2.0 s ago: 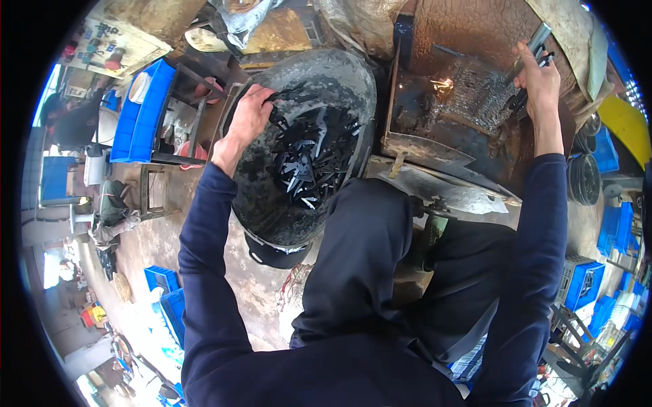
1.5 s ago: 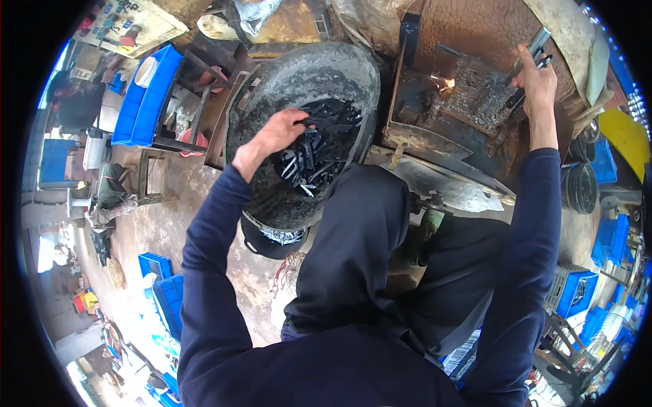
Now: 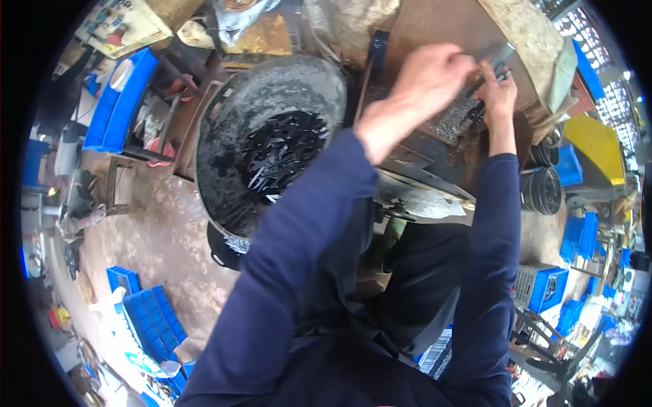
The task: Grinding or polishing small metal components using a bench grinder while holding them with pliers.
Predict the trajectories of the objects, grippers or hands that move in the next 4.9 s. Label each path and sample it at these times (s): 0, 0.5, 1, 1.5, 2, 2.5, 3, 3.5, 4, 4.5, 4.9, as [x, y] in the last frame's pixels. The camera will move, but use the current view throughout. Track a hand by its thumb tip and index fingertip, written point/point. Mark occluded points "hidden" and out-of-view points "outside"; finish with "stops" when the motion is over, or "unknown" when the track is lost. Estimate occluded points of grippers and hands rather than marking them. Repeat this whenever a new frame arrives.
bundle of dark metal blades: [487, 100] [494, 94] [508, 104] [440, 209] [490, 179] [482, 156] [490, 164] [494, 168] [502, 183] [447, 220] [499, 166]
hinged clamp with steel lever handle: [475, 88] [476, 84] [483, 106] [438, 187] [445, 180] [445, 180] [445, 180] [445, 180] [445, 180] [445, 186] [480, 149]
bent metal blade: [419, 67] [419, 67] [419, 67] [419, 67] [419, 67] [466, 108] [471, 126] [495, 138] hidden hidden hidden
bent metal blade: hidden [477, 74] [477, 79] [451, 85] [423, 113] [462, 100] [424, 108] [430, 123] [431, 121] hidden hidden
left hand: [465, 62]/[462, 67] [467, 79]/[463, 86] [473, 86]/[465, 83] [449, 93]/[443, 99] [415, 117]/[411, 117] [463, 112]/[463, 121] [420, 107]/[420, 105] [419, 119]/[427, 117] [424, 109]/[423, 102] [421, 106]/[414, 103] [445, 91]/[440, 81]
right hand: [483, 60]/[483, 64] [486, 63]/[486, 68] [489, 88]/[488, 88] [438, 212]/[435, 195] [476, 157]/[474, 153] [488, 120]/[484, 118] [501, 130]/[492, 131] [522, 136]/[510, 139] [492, 161]/[491, 166] [439, 224]/[438, 205] [473, 148]/[482, 139]

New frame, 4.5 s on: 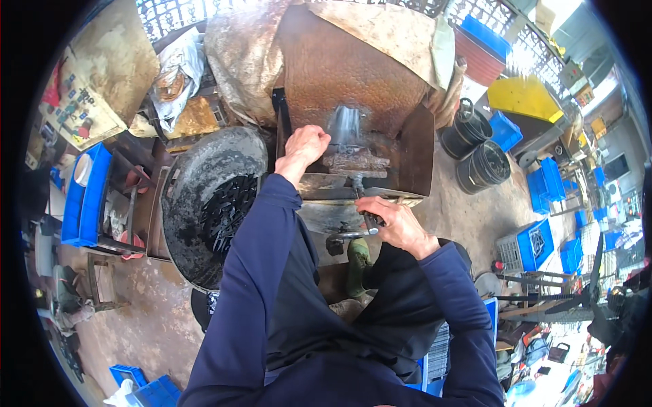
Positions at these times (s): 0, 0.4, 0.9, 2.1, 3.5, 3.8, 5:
bundle of dark metal blades: [375, 218] [396, 154] [385, 106] [383, 101] [381, 106] stops
hinged clamp with steel lever handle: [360, 190] [375, 148] [367, 106] stops
left hand: [327, 138]/[322, 138] [339, 117]/[334, 111] [344, 113]/[341, 111] [212, 228]/[208, 226] [210, 264]/[213, 253] [210, 270]/[212, 261] [231, 219]/[230, 212]
right hand: [370, 223]/[361, 209] [369, 150]/[374, 140] [371, 76]/[375, 80] [371, 71]/[370, 75] stops

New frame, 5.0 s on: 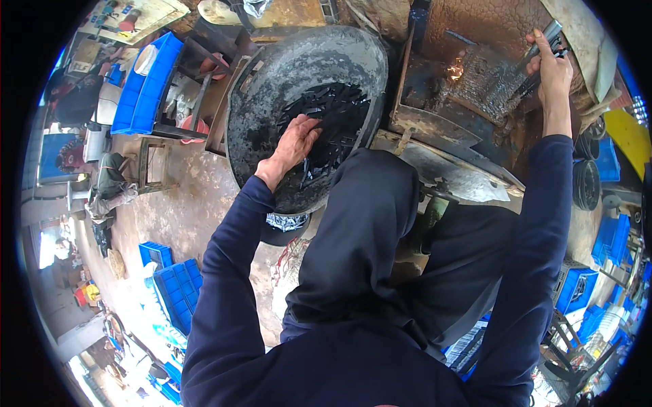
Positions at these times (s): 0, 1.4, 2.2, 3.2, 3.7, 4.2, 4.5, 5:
bundle of dark metal blades: [536, 77] [534, 69] [535, 70] [556, 96] [509, 185] [539, 185] [551, 160] [546, 139]
hinged clamp with steel lever handle: [520, 67] [519, 63] [520, 62] [534, 83] [504, 172] [494, 164] stops
bent metal blade: [461, 39] [461, 39] [461, 39] [461, 39] [461, 39] [461, 39] [480, 56] [506, 87]
bent metal blade: hidden hidden [375, 39] [532, 49] [515, 68] [483, 91] [494, 85] [559, 97]
bent metal blade: hidden hidden [396, 70] [534, 47] [505, 60] [469, 83] [474, 71] [524, 75]
left hand: [316, 131]/[317, 121] [320, 141]/[312, 140] [368, 65]/[376, 74] [531, 64]/[522, 60] [502, 73]/[487, 73] [463, 92]/[459, 88] [469, 80]/[464, 78] [528, 96]/[525, 105]
right hand: [536, 34]/[532, 36] [529, 30]/[527, 34] [529, 31]/[528, 34] [544, 57]/[538, 59] [495, 185]/[502, 164] [515, 177]/[517, 161] [564, 128]/[556, 126] [558, 107]/[550, 105]

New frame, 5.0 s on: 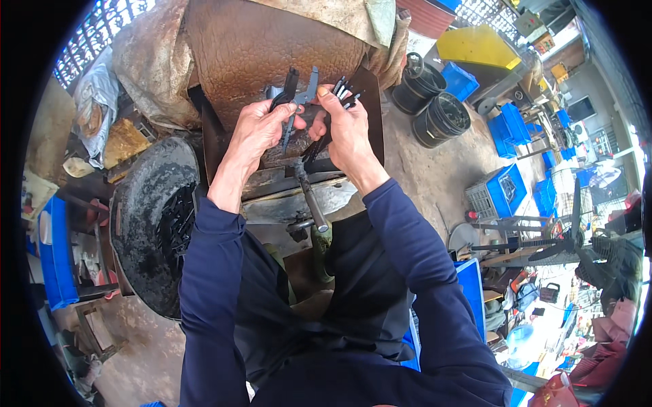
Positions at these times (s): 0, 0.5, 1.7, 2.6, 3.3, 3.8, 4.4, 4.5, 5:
bundle of dark metal blades: [330, 124] [331, 134] [362, 152] [332, 148] [308, 75] [298, 102] [351, 118] [353, 127] [396, 160]
hinged clamp with steel lever handle: [302, 176] [302, 176] [302, 176] [303, 123] [292, 83] stops
bent metal blade: [300, 104] [315, 112] hidden hidden hidden hidden hidden hidden hidden
bent metal blade: [286, 95] [263, 99] [237, 103] stops
bent metal blade: [282, 93] [260, 98] [250, 111] [227, 90] [239, 81] [252, 86] [298, 84] [291, 92] [349, 109]
left hand: [293, 106]/[299, 113] [264, 108]/[268, 114] [247, 118]/[245, 114] [228, 97]/[230, 94] [241, 89]/[249, 86] [257, 93]/[269, 88] [306, 93]/[318, 90] [306, 95]/[321, 92] [368, 114]/[371, 116]
right hand: [322, 91]/[319, 95] [330, 94]/[327, 98] [350, 123]/[349, 125] [300, 135]/[305, 125] [285, 50]/[292, 52] [309, 63]/[306, 71] [372, 76]/[370, 82] [374, 87]/[371, 93] [372, 151]/[376, 136]

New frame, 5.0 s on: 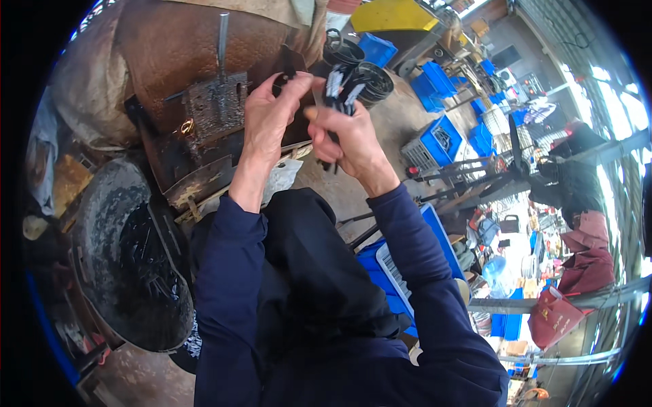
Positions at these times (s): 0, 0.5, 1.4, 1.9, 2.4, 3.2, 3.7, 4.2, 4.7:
bundle of dark metal blades: [336, 117] [336, 142] [465, 248] [452, 302] [442, 296] [454, 290] [402, 246] [397, 245] hidden
bent metal blade: [284, 81] [318, 100] [281, 106] [252, 103] [226, 102] [248, 101] [232, 108] [229, 108] [216, 95]
left hand: [304, 82]/[305, 84] [336, 106]/[331, 103] [299, 113]/[294, 112] [238, 95]/[240, 97] [225, 104]/[227, 106] [245, 109]/[247, 111] [228, 115]/[230, 116] [224, 117]/[226, 118] [232, 107]/[231, 108]
right hand: [314, 113]/[313, 101] [317, 154]/[316, 147] [473, 259]/[476, 258] [457, 307]/[460, 311] [446, 298]/[446, 299] [454, 291]/[447, 295] [409, 238]/[402, 240] [401, 230]/[394, 246] [416, 229]/[411, 243]

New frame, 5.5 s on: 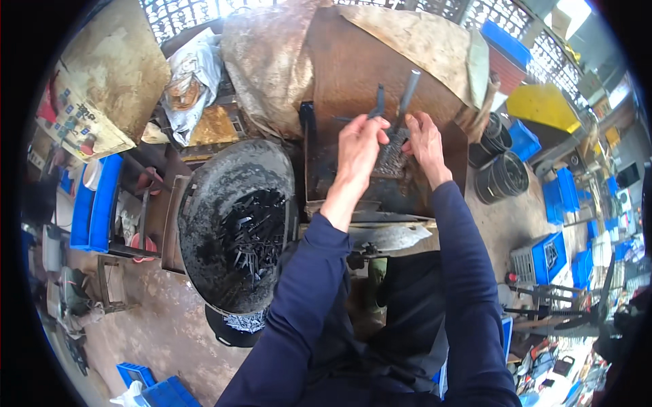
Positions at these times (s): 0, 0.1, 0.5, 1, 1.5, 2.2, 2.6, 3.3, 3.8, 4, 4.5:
hinged clamp with steel lever handle: [398, 122] [400, 120] [401, 119] [400, 122] [412, 159] [394, 215] stops
bent metal blade: [346, 119] [346, 119] [346, 119] [346, 119] [346, 119] [346, 119] [346, 119] [415, 161] [425, 173] [432, 176] hidden
bent metal blade: [377, 110] [379, 108] [386, 108] [384, 110] [368, 118] [365, 159] [374, 146] [363, 145] [371, 166] [374, 167] hidden
left hand: [379, 121]/[385, 127] [379, 119]/[386, 126] [385, 118]/[394, 123] [388, 119]/[391, 123] [373, 127]/[377, 130] [361, 159]/[355, 157] [366, 153]/[362, 153] [360, 149]/[360, 148] [358, 164]/[362, 160] [361, 165]/[363, 161] [351, 156]/[347, 153]
right hand: [409, 116]/[411, 121] [401, 113]/[404, 119] [397, 115]/[403, 121] [396, 114]/[400, 122] [400, 164]/[404, 162] [412, 193]/[408, 184] [410, 162]/[409, 156] [426, 154]/[418, 148] [433, 161]/[425, 157] [426, 170]/[421, 166] [408, 242]/[396, 230]

